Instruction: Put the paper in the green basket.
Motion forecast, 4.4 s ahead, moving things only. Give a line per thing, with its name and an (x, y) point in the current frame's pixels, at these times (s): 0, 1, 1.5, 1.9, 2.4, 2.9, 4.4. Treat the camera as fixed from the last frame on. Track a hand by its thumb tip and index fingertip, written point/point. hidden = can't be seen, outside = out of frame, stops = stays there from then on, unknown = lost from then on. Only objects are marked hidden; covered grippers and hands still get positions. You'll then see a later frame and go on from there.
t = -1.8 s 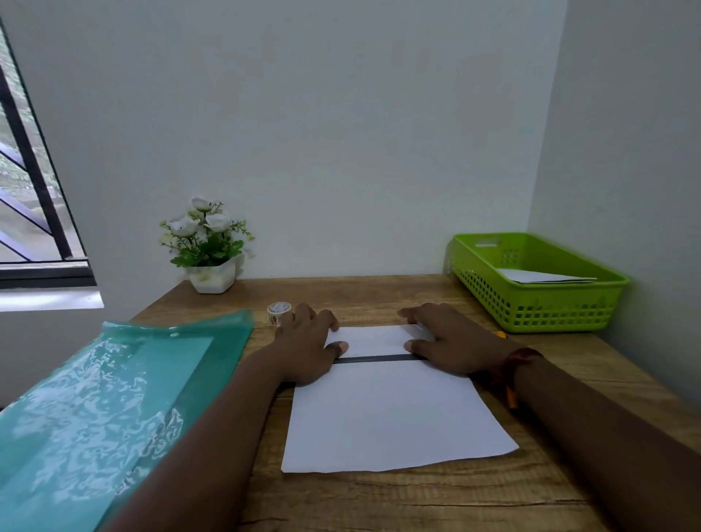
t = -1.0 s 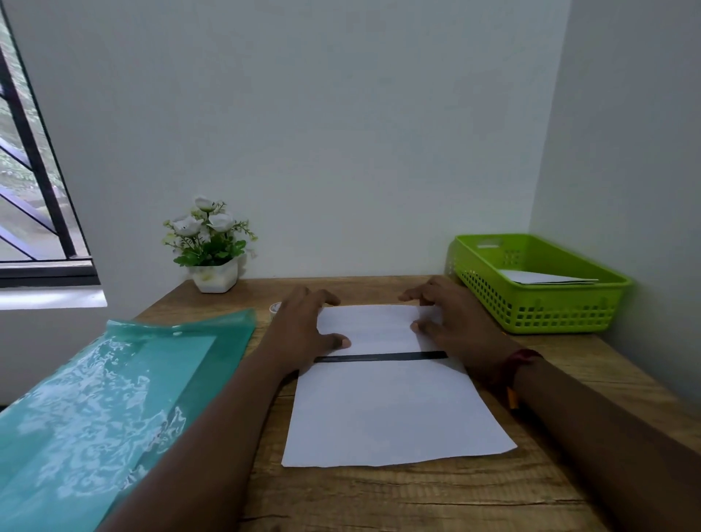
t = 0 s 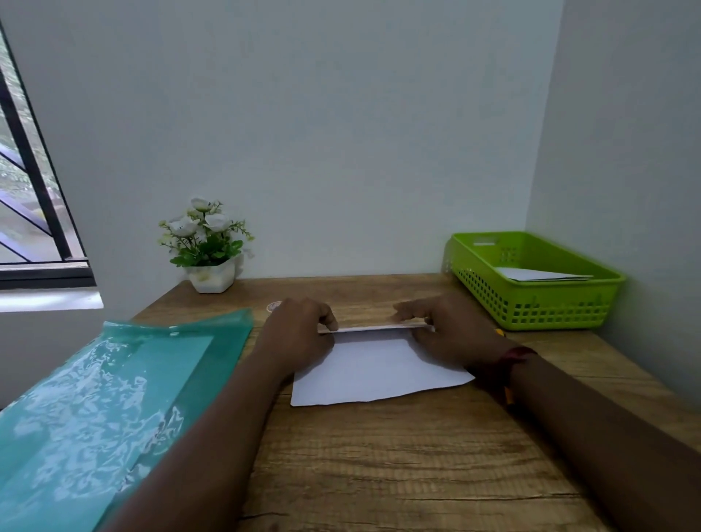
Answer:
white paper sheet: (375, 360) (370, 362) (375, 361) (377, 367) (378, 361) (375, 343) (369, 337)
left hand: (328, 335)/(337, 324) (365, 351)/(359, 323) (352, 349)/(327, 319) (356, 355)/(327, 321) (360, 359)/(335, 316) (345, 311)/(330, 305) (360, 349)/(355, 324)
right hand: (413, 329)/(393, 316) (373, 361)/(367, 328) (401, 342)/(398, 330) (399, 346)/(392, 316) (400, 345)/(393, 304) (424, 306)/(399, 285) (387, 352)/(380, 324)

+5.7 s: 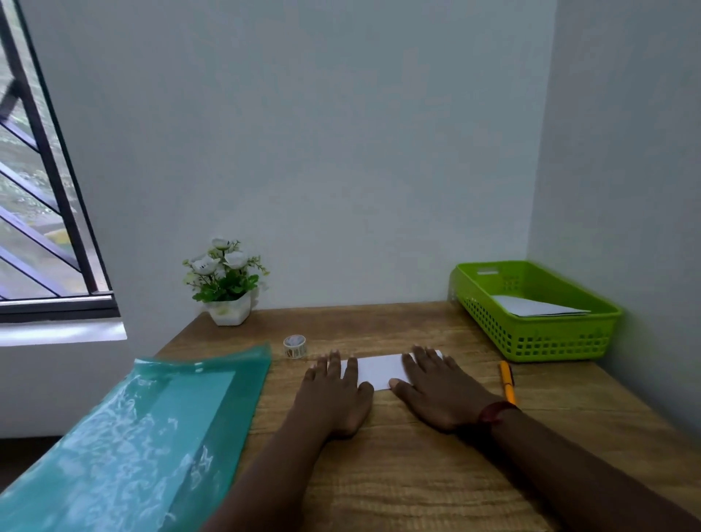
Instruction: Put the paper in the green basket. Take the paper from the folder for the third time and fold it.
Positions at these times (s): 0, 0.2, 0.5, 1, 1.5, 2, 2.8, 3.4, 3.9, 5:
white envelope: (153, 450) (153, 450) (153, 450) (153, 450) (153, 450) (153, 450) (150, 443) (147, 421) (131, 376) (117, 301)
teal plastic folder: (148, 442) (148, 442) (148, 442) (148, 442) (142, 455) (148, 446) (152, 442) (147, 432) (160, 441) (160, 420)
left hand: (367, 380)/(350, 351) (368, 372)/(349, 346) (325, 355)/(317, 329) (202, 371)/(198, 343) (145, 391)/(132, 388) (132, 389)/(119, 374) (130, 389)/(119, 363) (131, 386)/(123, 357) (139, 393)/(134, 365) (149, 396)/(144, 362)
right hand: (394, 378)/(404, 350) (388, 369)/(400, 341) (343, 372)/(351, 339) (242, 387)/(241, 372) (178, 391)/(188, 388) (202, 348)/(203, 357) (200, 353)/(199, 361) (189, 331)/(187, 328) (187, 312)/(185, 308) (257, 253)/(258, 248)

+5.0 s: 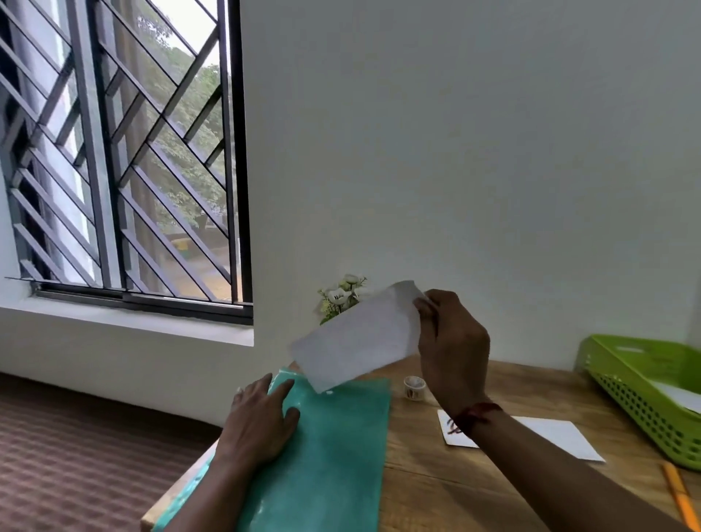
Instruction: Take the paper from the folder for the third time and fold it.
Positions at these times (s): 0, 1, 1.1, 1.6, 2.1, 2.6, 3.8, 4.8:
white envelope: (361, 336) (501, 395) (512, 395) (498, 396) (470, 397) (486, 381) (463, 383) (479, 388)
left hand: (297, 407)/(292, 375) (530, 432)/(502, 354) (543, 442)/(509, 359) (518, 437)/(494, 350) (486, 423)/(467, 353) (496, 407)/(487, 343) (504, 452)/(512, 361) (452, 432)/(462, 336)
right hand: (425, 303)/(425, 298) (556, 373)/(556, 373) (563, 376)/(563, 377) (554, 385)/(565, 379) (539, 425)/(532, 388) (549, 385)/(555, 410) (527, 408)/(520, 388) (554, 396)/(555, 380)

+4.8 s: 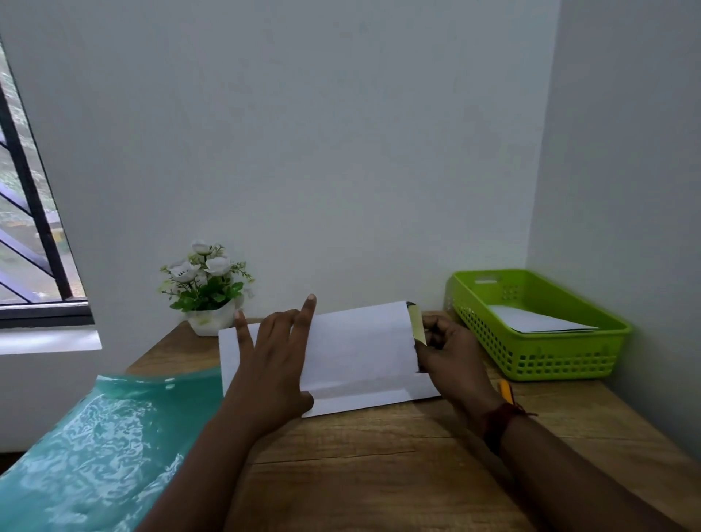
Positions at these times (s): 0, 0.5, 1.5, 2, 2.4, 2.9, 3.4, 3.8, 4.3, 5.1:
white paper sheet: (367, 396) (367, 396) (359, 397) (363, 392) (404, 379) (402, 348) (387, 373) (384, 379) (381, 347) hidden
white envelope: (321, 352) (318, 361) (261, 363) (257, 367) (250, 366) (247, 367) (256, 361) (286, 366) (271, 364) (292, 361)
left hand: (308, 403)/(307, 296) (319, 404)/(310, 302) (293, 374)/(276, 307) (287, 383)/(272, 313) (277, 385)/(264, 312) (271, 390)/(264, 310) (270, 395)/(287, 309) (291, 395)/(319, 316) (295, 392)/(291, 307) (317, 393)/(309, 306)
right hand: (405, 341)/(403, 326) (401, 351)/(404, 334) (379, 396)/(385, 348) (382, 388)/(391, 352) (421, 349)/(418, 346) (449, 330)/(442, 329) (429, 342)/(419, 345) (405, 342)/(393, 332) (423, 332)/(441, 298) (389, 362)/(412, 301)

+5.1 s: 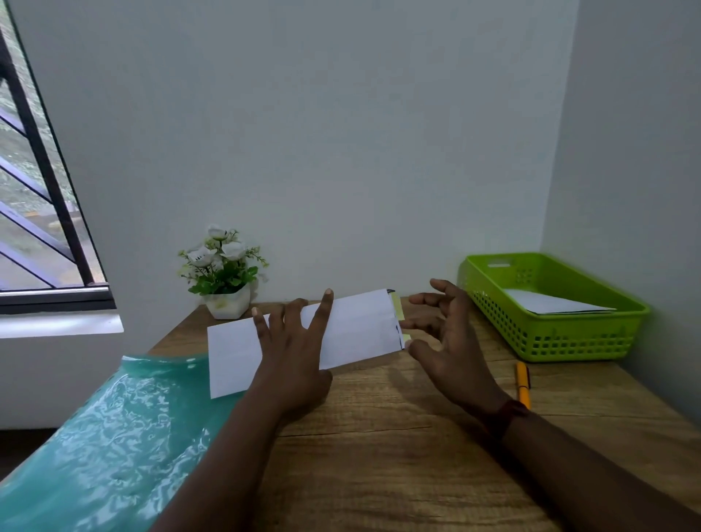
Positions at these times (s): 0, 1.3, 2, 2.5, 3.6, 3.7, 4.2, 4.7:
white envelope: (309, 341) (358, 326) (403, 374) (399, 398) (413, 414) (407, 411) (401, 399) (379, 356)
left hand: (333, 372)/(325, 288) (390, 352)/(366, 273) (392, 321)/(391, 336) (379, 340)/(371, 319) (381, 342)/(377, 350) (378, 340)/(372, 348) (332, 311)/(323, 326) (295, 278)/(294, 282)
right hand: (404, 342)/(427, 282) (423, 298)/(418, 294) (426, 316)/(426, 305) (410, 334)/(408, 319) (414, 333)/(407, 322) (415, 333)/(407, 323) (383, 352)/(376, 348) (385, 356)/(387, 352)

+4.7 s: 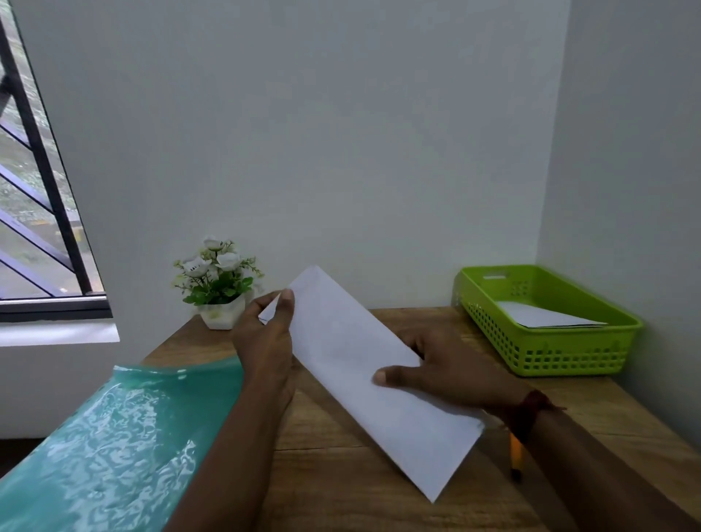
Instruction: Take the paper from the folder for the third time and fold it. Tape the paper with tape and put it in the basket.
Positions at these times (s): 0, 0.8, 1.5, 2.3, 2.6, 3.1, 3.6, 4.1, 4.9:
white envelope: (367, 371) (352, 325) (362, 394) (374, 395) (376, 395) (372, 397) (359, 399) stops
small tape roll: (287, 355) (287, 355) (287, 355) (287, 355) (287, 355) (287, 355) (289, 354) (291, 353) (374, 349)
left hand: (286, 291)/(284, 295) (273, 277)/(287, 295) (292, 382)/(280, 375) (368, 382)/(366, 363) (367, 389)/(362, 363) (356, 387)/(345, 363) (335, 361)/(335, 335) (282, 364)/(291, 347) (381, 343)/(386, 353)
right hand: (373, 371)/(376, 367) (401, 343)/(413, 340) (374, 419)/(372, 368) (377, 402)/(371, 369) (374, 404)/(371, 367) (378, 407)/(397, 363) (375, 389)/(393, 354) (395, 335)/(392, 352) (383, 366)/(375, 335)

